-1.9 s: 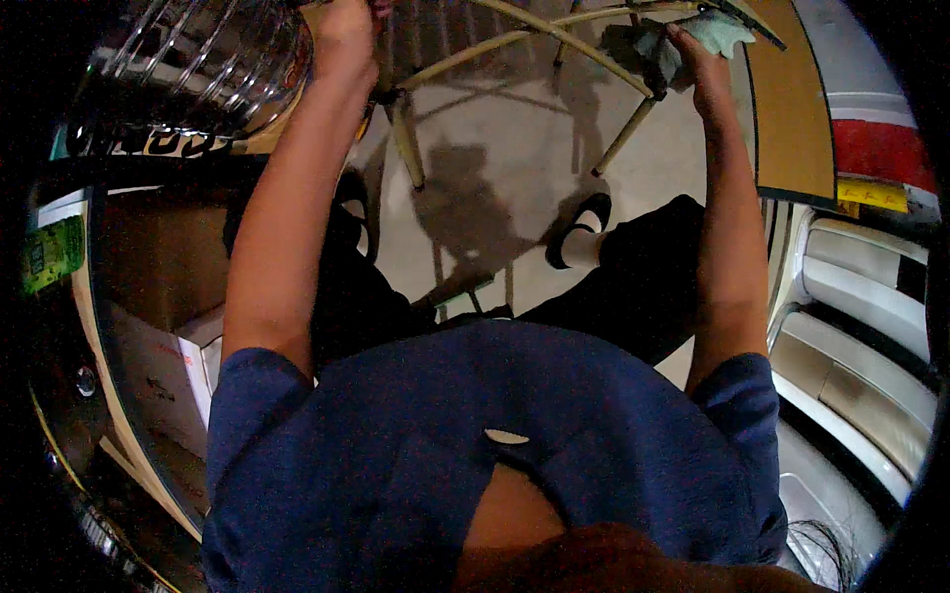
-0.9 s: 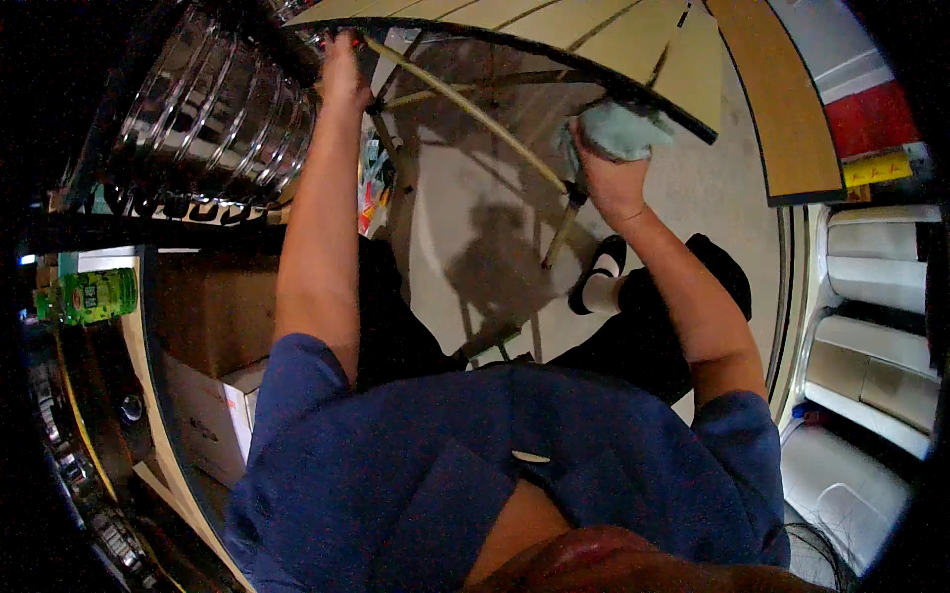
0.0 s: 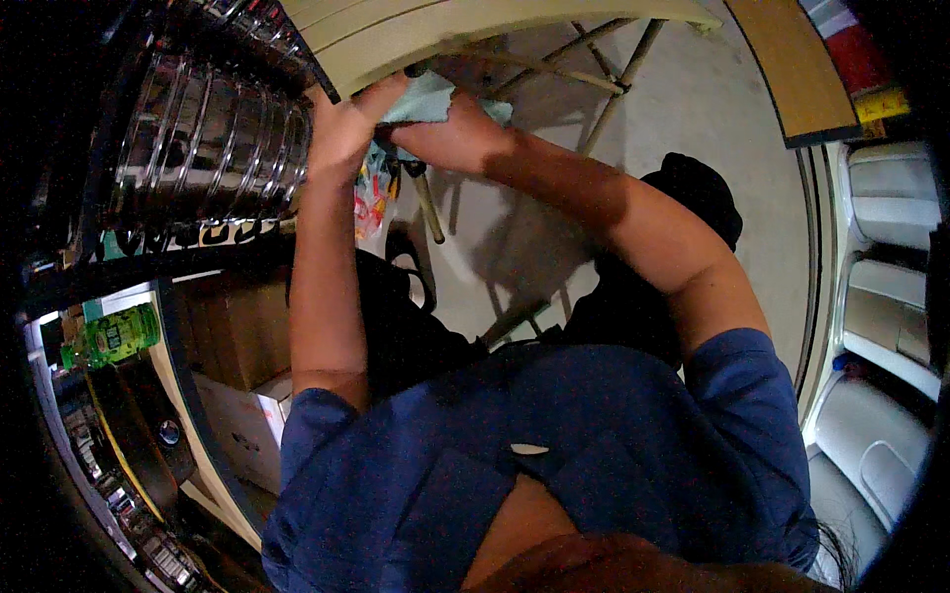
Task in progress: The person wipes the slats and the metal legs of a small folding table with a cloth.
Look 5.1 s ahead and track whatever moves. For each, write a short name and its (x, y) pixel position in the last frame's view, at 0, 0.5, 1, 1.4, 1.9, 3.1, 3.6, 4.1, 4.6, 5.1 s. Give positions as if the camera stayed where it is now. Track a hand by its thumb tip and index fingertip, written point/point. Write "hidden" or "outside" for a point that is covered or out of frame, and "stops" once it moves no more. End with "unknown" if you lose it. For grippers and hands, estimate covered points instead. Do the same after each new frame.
pale green cloth: (427, 101) (405, 160) (476, 82) (398, 74) (505, 66) outside (580, 45) (570, 64) (573, 68) (579, 51)
small beige folding table: (527, 52) (471, 58) (421, 60) (520, 43) (463, 56) (499, 28) (498, 53) (499, 71) stops
left hand: (402, 82)/(388, 61) (352, 97)/(344, 83) (365, 89)/(343, 65) (347, 73)/(328, 55) (352, 72)/(321, 62) (358, 69)/(339, 64) (411, 98)/(391, 76) (376, 112)/(366, 100) (352, 135)/(345, 117) (352, 133)/(346, 115)
right hand: (382, 130)/(373, 114) (407, 196)/(401, 135) (480, 39)/(488, 29) (415, 92)/(432, 81) (503, 60)/(517, 27) outside outside outside outside outside

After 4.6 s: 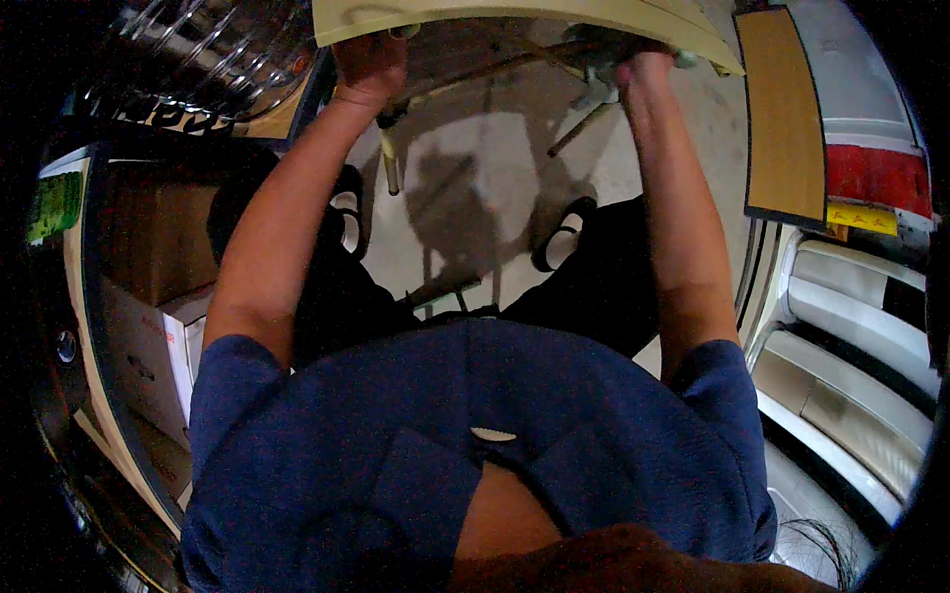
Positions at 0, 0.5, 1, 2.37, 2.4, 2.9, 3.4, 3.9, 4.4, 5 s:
pale green cloth: (606, 74) (620, 63) (584, 34) (586, 42) (586, 42) (438, 113) (530, 48) (465, 90) (479, 71) (449, 77)
small beige folding table: (537, 49) (542, 44) (527, 48) (529, 48) (526, 50) (559, 24) (564, 18) (568, 28) (580, 23) outside
left hand: (352, 51)/(354, 30) (354, 48)/(356, 28) (365, 50)/(367, 31) (352, 35)/(376, 3) (359, 30)/outside outside outside (378, 9)/outside outside outside
right hand: (660, 5)/outside (709, 24)/(674, 1) (590, 22)/(583, 19) (574, 46)/(577, 55) (572, 46)/(574, 53) (458, 118)/(455, 98) (536, 30)/(518, 31) (471, 59)/(468, 71) (460, 72)/(459, 79) (407, 96)/(414, 94)

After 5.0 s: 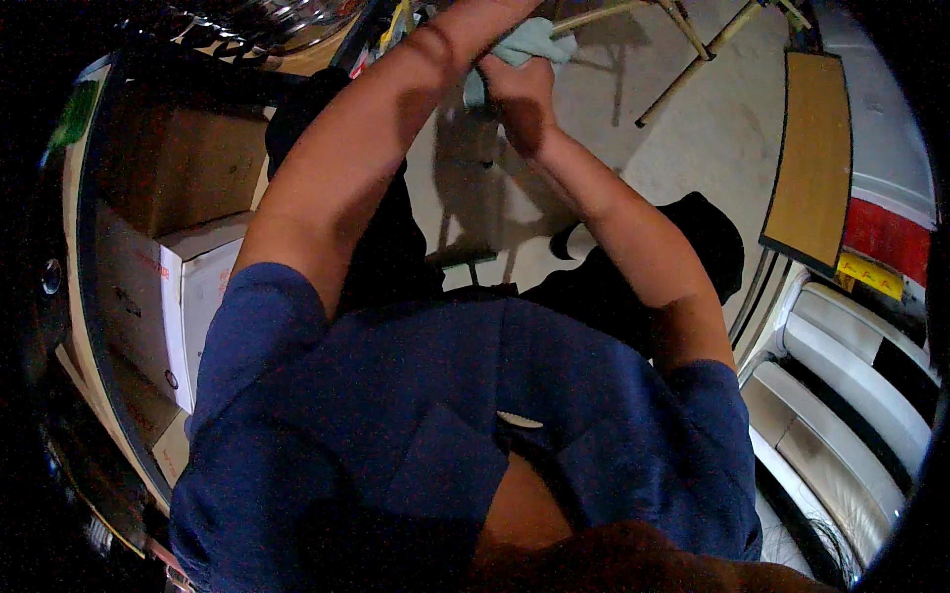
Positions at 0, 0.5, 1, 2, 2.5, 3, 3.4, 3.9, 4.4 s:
pale green cloth: (522, 46) (502, 75) (529, 85) (530, 87) (575, 67) (551, 63) (545, 86) (730, 55) (726, 55)
small beige folding table: (662, 6) (664, 8) (669, 12) (664, 20) (660, 15) (664, 22) (664, 22) (680, 27) (660, 42)
left hand: outside outside outside outside outside outside outside (477, 31)/outside outside
right hand: (476, 54)/(482, 54) (494, 90)/(492, 72) (527, 54)/(513, 54) (524, 66)/(514, 61) (594, 36)/(584, 30) (550, 43)/(539, 41) (542, 61)/(539, 60) (759, 41)/(748, 31) (775, 25)/(751, 4)

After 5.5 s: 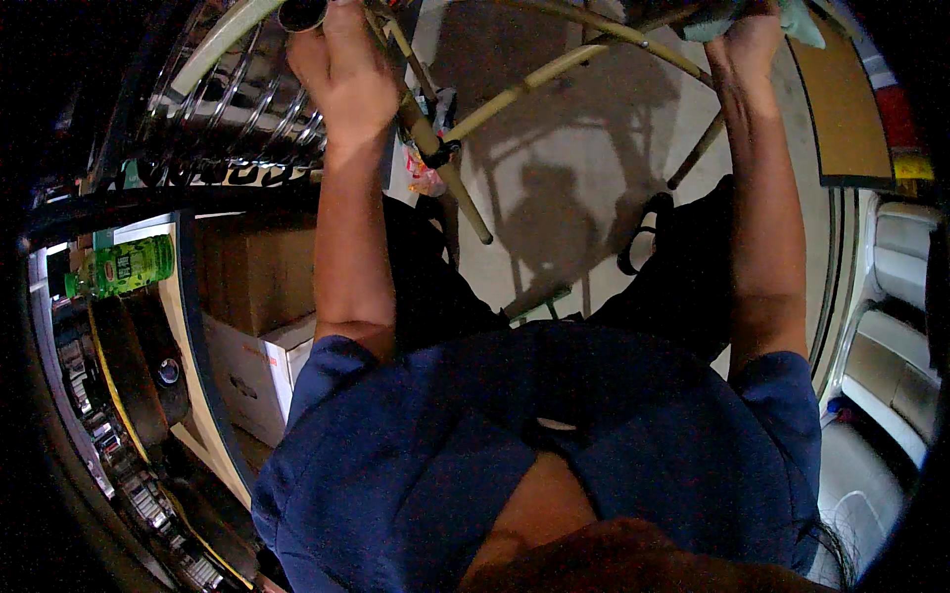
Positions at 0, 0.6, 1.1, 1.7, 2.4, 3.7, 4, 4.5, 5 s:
pale green cloth: (715, 21) (676, 35) (604, 40) (616, 27) (612, 25) (538, 26) (542, 26) (546, 2) (566, 27)
small beige folding table: (612, 36) (597, 36) (513, 44) (525, 37) (523, 27) (524, 26) (525, 24) outside (542, 19)
left hand: (345, 38)/(326, 6) (395, 0)/outside (349, 23)/(345, 30) (437, 19)/(440, 25) (439, 7)/(447, 4) (447, 9)/(459, 11) (399, 7)/(410, 4) outside/(406, 6) (389, 1)/outside
right hand: outside (710, 14)/(696, 14) (633, 21)/(648, 34) (634, 8)/(635, 22) (586, 12)/(605, 14) (539, 44)/(542, 22) (540, 45)/(544, 21) (439, 28)/(460, 8) (570, 53)/(560, 26)

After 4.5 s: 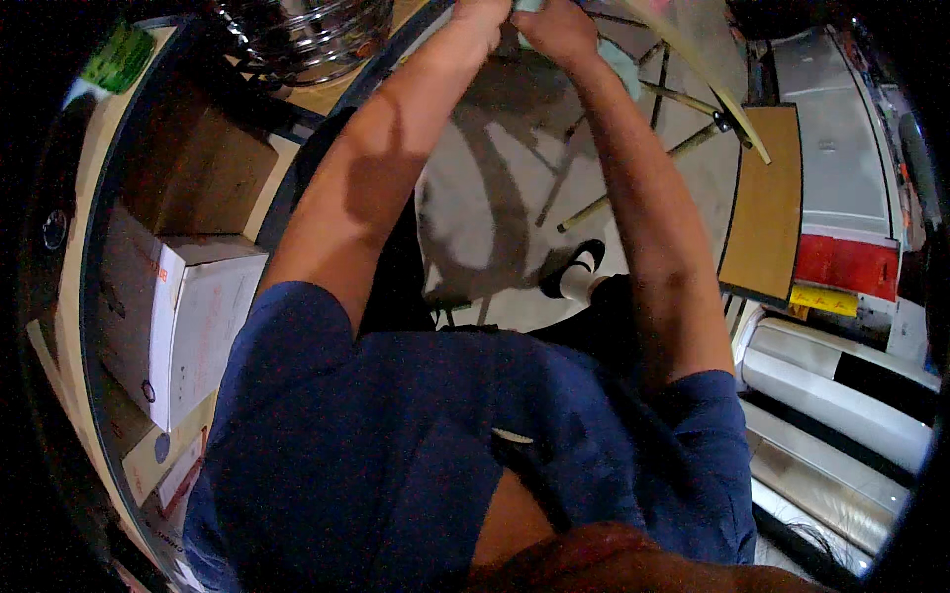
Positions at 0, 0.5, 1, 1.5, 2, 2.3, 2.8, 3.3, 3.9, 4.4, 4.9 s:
pale green cloth: (612, 62) (610, 88) (601, 95) (615, 148) (602, 130) (564, 104) (534, 62) (451, 100) (417, 151) (440, 110) (421, 161)
small beige folding table: (641, 74) (592, 71) (589, 72) (593, 76) (594, 70) (594, 67) (619, 76) (610, 75) (601, 69) (609, 65) (606, 60)
right hand: (518, 26)/(542, 22) (596, 108)/(608, 86) (591, 112)/(600, 101) (622, 164)/(632, 139) (590, 149)/(597, 131) (548, 106)/(548, 93) (548, 44)/(530, 46) (421, 109)/(423, 99) (404, 168)/(408, 146) (421, 96)/(426, 80) (406, 176)/(412, 164)

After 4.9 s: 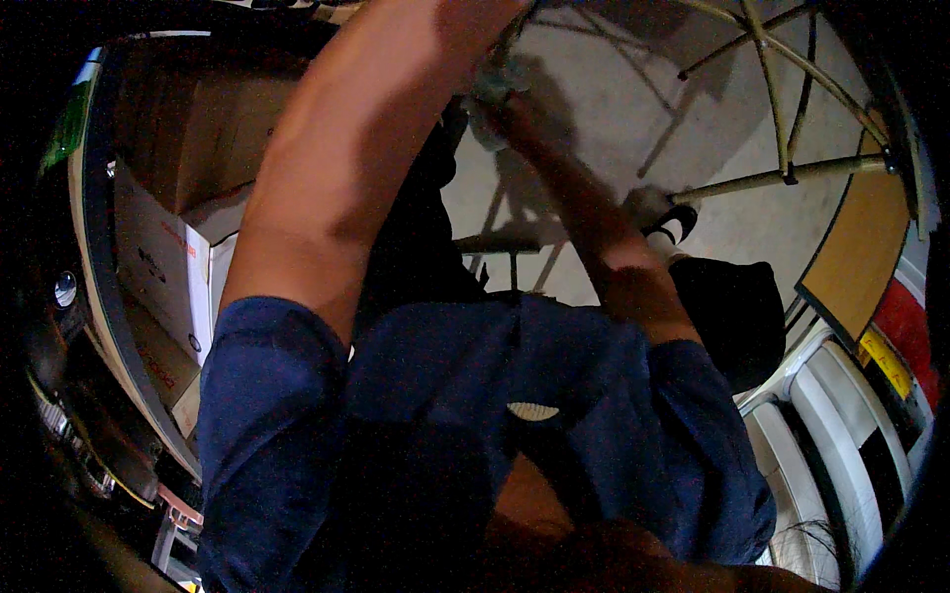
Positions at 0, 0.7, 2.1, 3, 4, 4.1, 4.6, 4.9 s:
pale green cloth: (493, 95) (517, 128) (795, 150) (803, 154) (764, 202) (731, 166) (644, 181) (705, 161)
small beige folding table: (756, 28) (780, 66) (705, 22) (695, 21) (707, 36) (719, 53) (735, 87) (749, 103)
right hand: (473, 113)/(482, 97) (520, 139)/(517, 125) (811, 146)/(807, 136) (836, 154)/(816, 149) (773, 196)/(775, 188) (741, 164)/(743, 156) (647, 168)/(664, 168) (713, 156)/(726, 154)

